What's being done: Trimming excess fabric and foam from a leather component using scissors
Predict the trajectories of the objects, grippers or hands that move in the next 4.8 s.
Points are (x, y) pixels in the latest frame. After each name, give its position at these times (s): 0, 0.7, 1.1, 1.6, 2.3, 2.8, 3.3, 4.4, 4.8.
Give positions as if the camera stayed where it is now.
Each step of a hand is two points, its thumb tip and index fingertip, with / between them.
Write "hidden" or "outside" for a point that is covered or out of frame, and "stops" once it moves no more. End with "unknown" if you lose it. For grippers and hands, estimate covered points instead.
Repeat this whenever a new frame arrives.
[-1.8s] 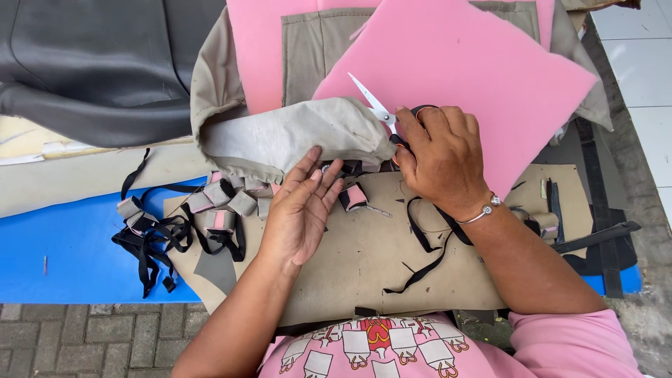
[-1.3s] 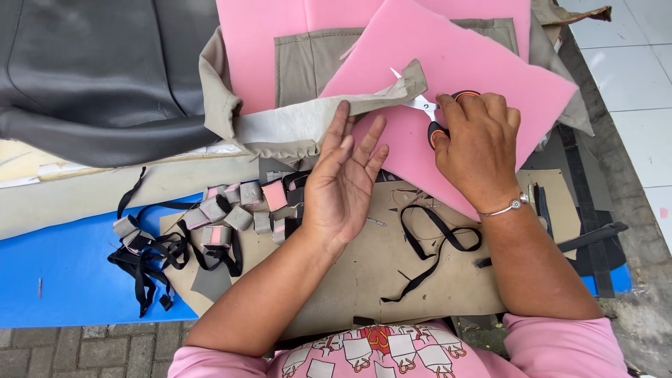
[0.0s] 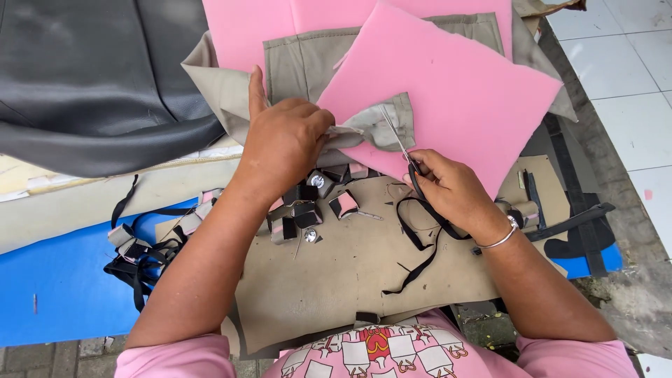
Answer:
black and orange scissors: (406, 156) (390, 158) (393, 161) (363, 192) (345, 185) (346, 185) (343, 175) (344, 167) (343, 167)
grey-beige leather piece: (294, 124) (301, 104) (300, 108) (298, 109) (293, 106) (293, 101) (293, 106) stops
left hand: (316, 123)/(319, 131) (360, 155)/(352, 111) (329, 144)/(331, 142) (330, 171)/(323, 126) (306, 153)/(289, 100) (321, 158)/(311, 127) (318, 149)/(316, 151) (330, 160)/(326, 162) (328, 160)/(324, 164)
right hand: (412, 179)/(407, 156) (397, 169)/(387, 167) (397, 173)/(388, 169) (367, 205)/(358, 204) (345, 197)/(338, 192) (349, 206)/(341, 195) (347, 190)/(340, 184) (347, 184)/(337, 179) (347, 183)/(338, 178)

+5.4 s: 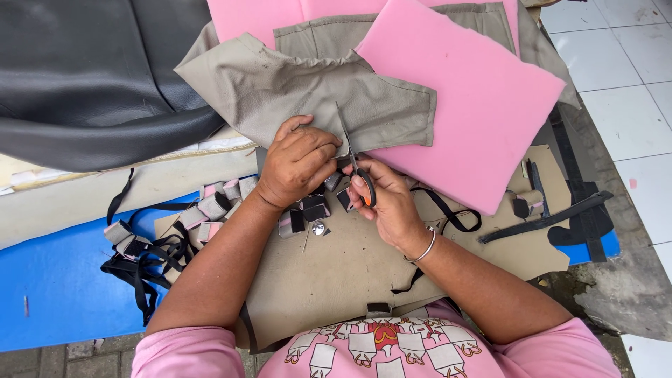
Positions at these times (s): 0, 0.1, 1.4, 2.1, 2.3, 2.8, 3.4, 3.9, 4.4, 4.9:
black and orange scissors: (352, 158) (354, 154) (356, 129) (349, 136) (354, 139) (342, 132) (342, 123) (339, 124) (339, 114) (342, 112)
grey-beige leather piece: (304, 99) (308, 96) (313, 101) (313, 109) (317, 114) (303, 115) (308, 123) (310, 125) stops
left hand: (339, 149)/(334, 155) (343, 155)/(339, 160) (352, 173)/(346, 175) (314, 77)/(287, 27) (313, 75)/(303, 70) (301, 72)/(293, 72) (311, 80)/(308, 79) (315, 84)/(314, 85) (319, 87)/(321, 94) (321, 87)/(324, 93)
right hand: (355, 179)/(347, 171) (358, 171)/(348, 166) (361, 150)/(356, 140) (354, 161)/(347, 153) (356, 160)/(347, 148) (347, 152)/(340, 136) (345, 143)/(340, 128) (337, 140)/(334, 125) (336, 132)/(327, 122) (339, 128)/(330, 117)

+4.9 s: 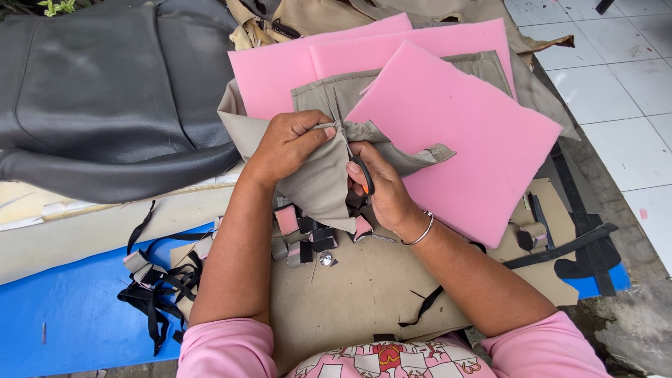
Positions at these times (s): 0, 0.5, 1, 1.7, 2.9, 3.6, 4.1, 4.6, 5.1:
black and orange scissors: (350, 152) (388, 168) (422, 106) (447, 130) (433, 129) (440, 136) (470, 123) (365, 176) (380, 170)
grey-beige leather piece: (320, 166) (318, 147) (324, 151) (334, 168) (322, 144) (318, 139) stops
left hand: (331, 129)/(334, 134) (313, 109)/(319, 102) (320, 107)/(314, 118) (352, 144)/(349, 135) (339, 134)/(331, 129) (331, 126)/(321, 134) (332, 126)/(327, 122) stops
right hand: (347, 165)/(338, 155) (396, 198)/(385, 167) (433, 129)/(431, 121) (372, 128)/(366, 130) (452, 162)/(446, 130) (467, 166)/(448, 134) (481, 157)/(471, 121) (370, 201)/(360, 175) (387, 193)/(373, 177)

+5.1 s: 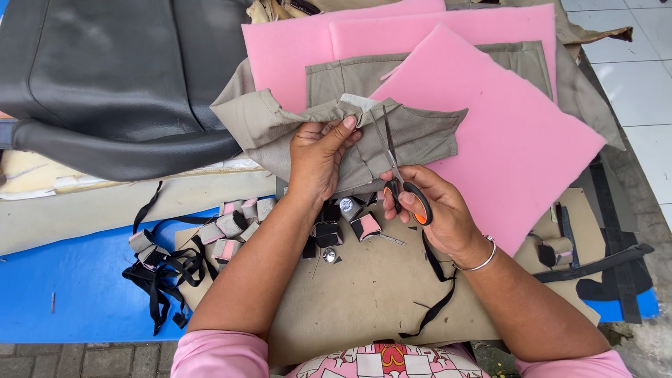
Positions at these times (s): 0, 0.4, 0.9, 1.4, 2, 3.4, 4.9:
black and orange scissors: (396, 171) (391, 177) (393, 178) (391, 175) (400, 165) (410, 177) (423, 177)
grey-beige leather piece: (331, 128) (331, 129) (333, 128) (337, 134) (332, 146) (331, 139) (334, 139)
left hand: (352, 119)/(344, 110) (352, 120)/(345, 111) (351, 122)/(344, 115) (360, 129)/(350, 120) (384, 153)/(377, 141) (362, 125)/(362, 112) (361, 129)/(369, 120)
right hand: (401, 195)/(388, 176) (397, 198)/(384, 181) (401, 188)/(388, 176) (389, 192)/(384, 177) (399, 190)/(394, 171) (415, 199)/(407, 181) (427, 201)/(420, 181)

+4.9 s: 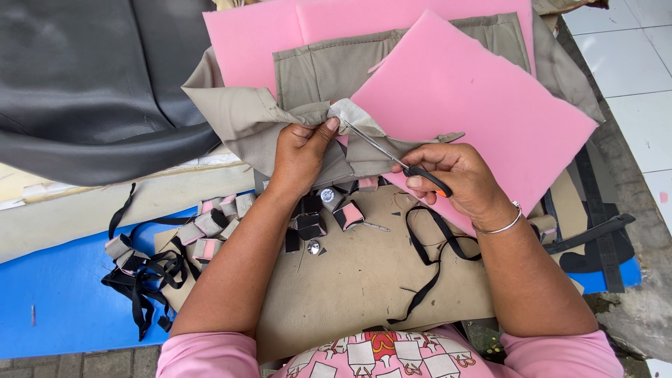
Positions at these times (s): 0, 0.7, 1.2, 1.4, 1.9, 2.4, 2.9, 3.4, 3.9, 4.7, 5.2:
black and orange scissors: (399, 162) (395, 158) (391, 158) (395, 158) (397, 159) (397, 157) (384, 162) (384, 160) (380, 159) (391, 161) (389, 160)
left hand: (335, 116)/(342, 106) (338, 119)/(346, 116) (340, 124)/(344, 129) (324, 118)/(330, 125) (328, 129)/(324, 133) (336, 115)/(330, 99) (334, 118)/(331, 112) (326, 108)/(328, 111) (324, 108)/(327, 109) (333, 112)/(330, 104) (338, 113)/(331, 104)
right hand: (405, 186)/(398, 166) (401, 183)/(395, 163) (396, 179)/(390, 161) (402, 179)/(396, 160) (407, 179)/(398, 165) (407, 170)/(396, 157) (387, 186)/(385, 159) (388, 182)/(379, 162) (394, 171)/(380, 156) (398, 184)/(388, 166) (396, 184)/(389, 162)

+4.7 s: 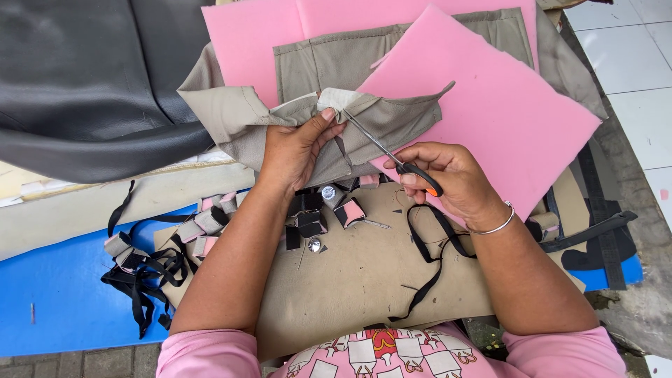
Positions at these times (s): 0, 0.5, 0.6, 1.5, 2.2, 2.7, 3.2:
right hand: (400, 182)/(390, 163) (398, 182)/(391, 160) (397, 182)/(390, 160) (401, 181)/(395, 161) (399, 184)/(395, 161) (389, 174)/(382, 154) (389, 173)/(382, 152)

